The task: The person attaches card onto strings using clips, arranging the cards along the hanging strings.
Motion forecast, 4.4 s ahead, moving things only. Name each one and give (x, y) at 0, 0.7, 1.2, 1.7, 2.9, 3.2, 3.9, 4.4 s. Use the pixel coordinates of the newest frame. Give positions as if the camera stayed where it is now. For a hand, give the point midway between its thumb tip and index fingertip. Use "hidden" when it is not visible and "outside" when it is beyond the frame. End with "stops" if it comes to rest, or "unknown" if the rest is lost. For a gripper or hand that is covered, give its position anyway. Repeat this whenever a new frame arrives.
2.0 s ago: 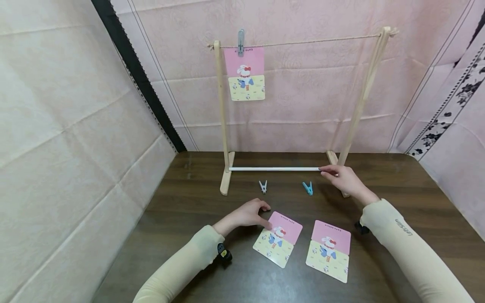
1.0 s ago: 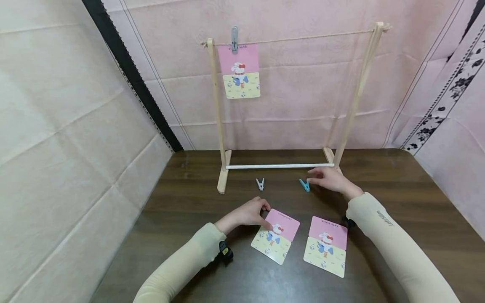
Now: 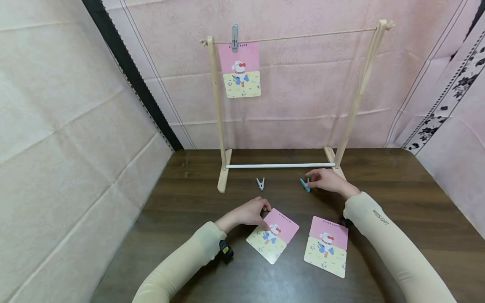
pink and yellow cartoon card: (273, 236) (267, 237) (266, 238) (262, 237) (262, 236) (262, 236) (262, 234) (264, 227)
left hand: (268, 221) (270, 224) (271, 227) (268, 227) (264, 230) (264, 230) (266, 225) (267, 219)
right hand: (304, 180) (302, 181) (299, 180) (298, 182) (298, 184) stops

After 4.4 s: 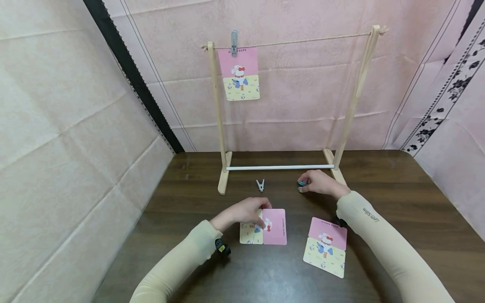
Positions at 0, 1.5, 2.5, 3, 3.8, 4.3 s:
pink and yellow cartoon card: (263, 227) (265, 204) (273, 171) (279, 151) (291, 126) (290, 108)
blue plastic clothespin: (302, 183) (315, 184) stops
left hand: (267, 219) (262, 194) (266, 162) (270, 144) (278, 119) (275, 102)
right hand: (297, 187) (310, 182) stops

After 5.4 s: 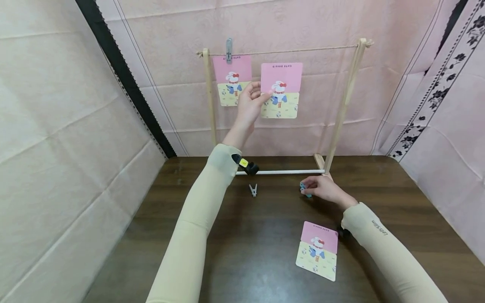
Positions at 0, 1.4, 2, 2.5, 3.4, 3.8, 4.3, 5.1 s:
pink and yellow cartoon card: (280, 91) (280, 81) stops
blue plastic clothespin: (305, 189) (305, 187) (314, 174) (323, 159) (328, 116) (333, 93) (341, 71) (338, 23)
left hand: (267, 88) (267, 79) stops
right hand: (300, 189) (300, 187) (309, 172) (318, 155) (323, 112) (328, 89) (336, 65) (339, 17)

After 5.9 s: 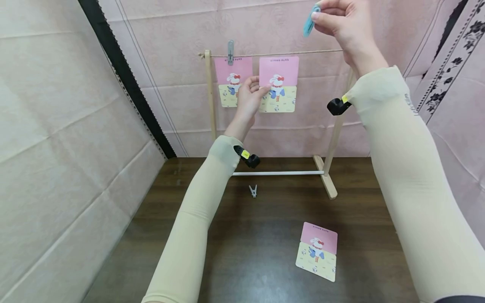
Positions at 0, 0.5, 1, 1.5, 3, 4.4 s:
blue plastic clothespin: (311, 21) (301, 30) (294, 36) (289, 41) (285, 49) (285, 51)
right hand: (312, 12) (303, 21) (294, 29) (288, 33) (284, 42) (284, 43)

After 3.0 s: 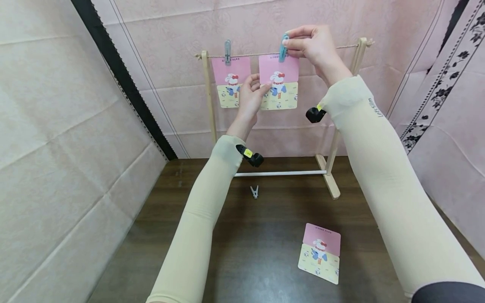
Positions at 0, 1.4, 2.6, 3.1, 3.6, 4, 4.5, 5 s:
left hand: (266, 79) (267, 81) (267, 84) (266, 87) (264, 91) (262, 95) (258, 97) (253, 101)
right hand: (282, 40) (282, 41) (281, 43) (282, 41) (283, 42) (284, 41) (289, 38) (289, 48)

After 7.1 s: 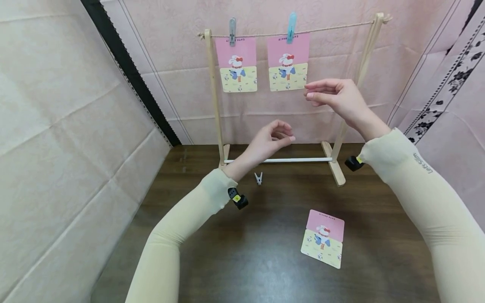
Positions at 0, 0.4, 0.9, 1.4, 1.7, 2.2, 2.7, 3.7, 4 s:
pink and yellow cartoon card: (323, 238) (323, 238) (323, 238) (323, 238) (323, 238) (322, 238) (321, 237) (311, 232) (302, 228)
left hand: (291, 134) (299, 155) (306, 180) (311, 198) (313, 206) (315, 215) (313, 217) (303, 212) (295, 209)
right hand: (304, 92) (313, 113) (325, 136) (328, 146) (328, 148) (329, 148) (329, 150) (323, 155) (319, 157)

